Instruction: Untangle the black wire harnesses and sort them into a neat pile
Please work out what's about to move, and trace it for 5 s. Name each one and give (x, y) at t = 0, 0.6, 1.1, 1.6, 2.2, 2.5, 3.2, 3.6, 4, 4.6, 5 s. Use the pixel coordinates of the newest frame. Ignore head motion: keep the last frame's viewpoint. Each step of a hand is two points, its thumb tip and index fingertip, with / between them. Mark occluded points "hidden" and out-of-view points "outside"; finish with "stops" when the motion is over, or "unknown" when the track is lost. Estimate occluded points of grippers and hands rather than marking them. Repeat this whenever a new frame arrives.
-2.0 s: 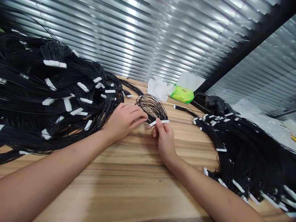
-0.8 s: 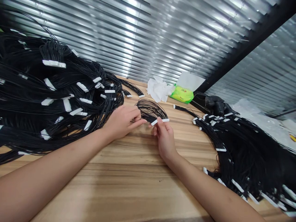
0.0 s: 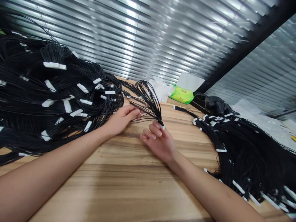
black wire harness with white connectors: (148, 103) (148, 103) (137, 114) (135, 116) (137, 115) (138, 115) (154, 110) (153, 110) (152, 112) (146, 112) (153, 109)
left hand: (140, 110)/(141, 116) (143, 119)/(147, 116) (141, 114)/(140, 116) unknown
right hand: (159, 120)/(158, 131) (162, 117)/(159, 126) (153, 121)/(150, 135) (148, 125)/(144, 136) (148, 126)/(145, 139) (151, 126)/(149, 138) (160, 119)/(156, 129) (159, 119)/(156, 129) (157, 119)/(154, 129) (150, 121)/(149, 130) (162, 116)/(158, 123)

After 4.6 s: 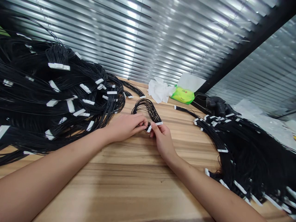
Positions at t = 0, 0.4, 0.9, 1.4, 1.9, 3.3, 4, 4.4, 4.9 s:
black wire harness with white connectors: (148, 112) (154, 109) (149, 102) (148, 104) (147, 103) (149, 103) (145, 105) (146, 105) (129, 123)
left hand: (146, 126)/(144, 127) (145, 116)/(135, 120) (136, 106)/(138, 107) (136, 103)/(133, 103) (131, 101)/(131, 100) (134, 104)/(130, 101) (138, 106)/(132, 100) (143, 113)/(141, 109) (145, 126)/(148, 120)
right hand: (151, 120)/(151, 129) (163, 116)/(160, 123) (159, 117)/(160, 123) (157, 118)/(157, 123) (155, 121)/(159, 128) (157, 123)/(163, 129) (154, 124)/(160, 133) (156, 125)/(163, 132) (142, 134)/(140, 147)

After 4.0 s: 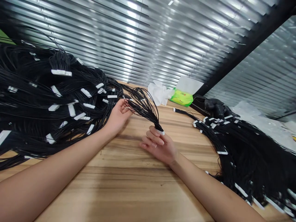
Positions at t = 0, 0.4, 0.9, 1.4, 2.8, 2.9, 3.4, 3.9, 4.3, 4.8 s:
black wire harness with white connectors: (144, 108) (145, 108) (129, 127) (139, 119) (153, 112) (152, 113) (152, 113) (149, 114) (147, 115) (150, 114)
left hand: (137, 109)/(132, 103) (142, 116)/(140, 112) (145, 129)/(147, 123) unknown
right hand: (153, 127)/(160, 136) (156, 128)/(162, 135) (142, 137)/(140, 150) (149, 128)/(144, 140) (157, 122)/(151, 131) (156, 122)/(151, 131) (154, 123)/(151, 132) (151, 124)/(149, 133) (150, 125)/(148, 133) (153, 122)/(150, 131)

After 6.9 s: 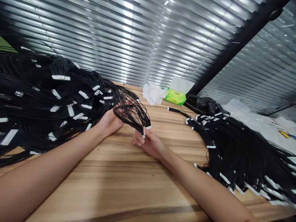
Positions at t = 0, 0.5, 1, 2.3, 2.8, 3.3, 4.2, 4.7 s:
black wire harness with white connectors: (133, 113) (133, 115) (133, 114) (125, 119) (124, 121) (134, 116) (144, 111) (142, 113)
right hand: (143, 127)/(143, 139) (144, 127)/(138, 136) (146, 124)/(140, 134) (138, 128)/(134, 139) (136, 130)/(132, 142) (142, 124)/(138, 136) (148, 120)/(145, 130) (147, 120)/(144, 130)

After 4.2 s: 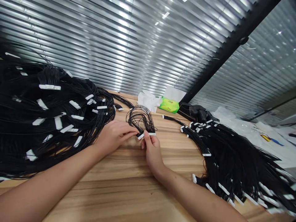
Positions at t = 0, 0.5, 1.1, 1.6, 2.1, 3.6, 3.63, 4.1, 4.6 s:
black wire harness with white connectors: (141, 120) (139, 122) (136, 124) (142, 118) (136, 121) (129, 123) (129, 123) (128, 123) (126, 126)
left hand: (136, 132)/(138, 132) (134, 135)/(138, 134) (136, 136)/(135, 137) (131, 129)/(125, 134) (132, 122)/(134, 125) (134, 128)/(135, 124) (133, 127)/(135, 124) (134, 130)/(133, 127) unknown
right hand: (145, 130)/(142, 140) (144, 130)/(141, 140) (141, 132)/(139, 141) (149, 127)/(147, 135) (143, 132)/(141, 141) (141, 134)/(140, 145) (141, 134)/(140, 146) (141, 134)/(138, 147) (138, 137)/(134, 147)

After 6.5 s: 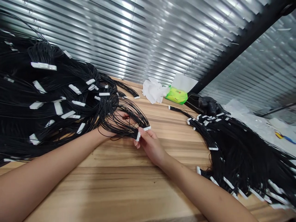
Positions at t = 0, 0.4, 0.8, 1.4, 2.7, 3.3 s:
black wire harness with white connectors: (125, 119) (126, 120) (148, 110) (149, 111) (148, 111) (140, 109)
left hand: (138, 118)/(137, 120) (142, 124)/(140, 127) (141, 115)/(142, 116) (140, 119)/(141, 118) (139, 122)/(130, 126) (128, 107)/(126, 104)
right hand: (140, 127)/(136, 140) (140, 128)/(135, 141) (153, 119)/(150, 129) (153, 120)/(149, 130) (155, 119)/(151, 129) (147, 120)/(147, 130)

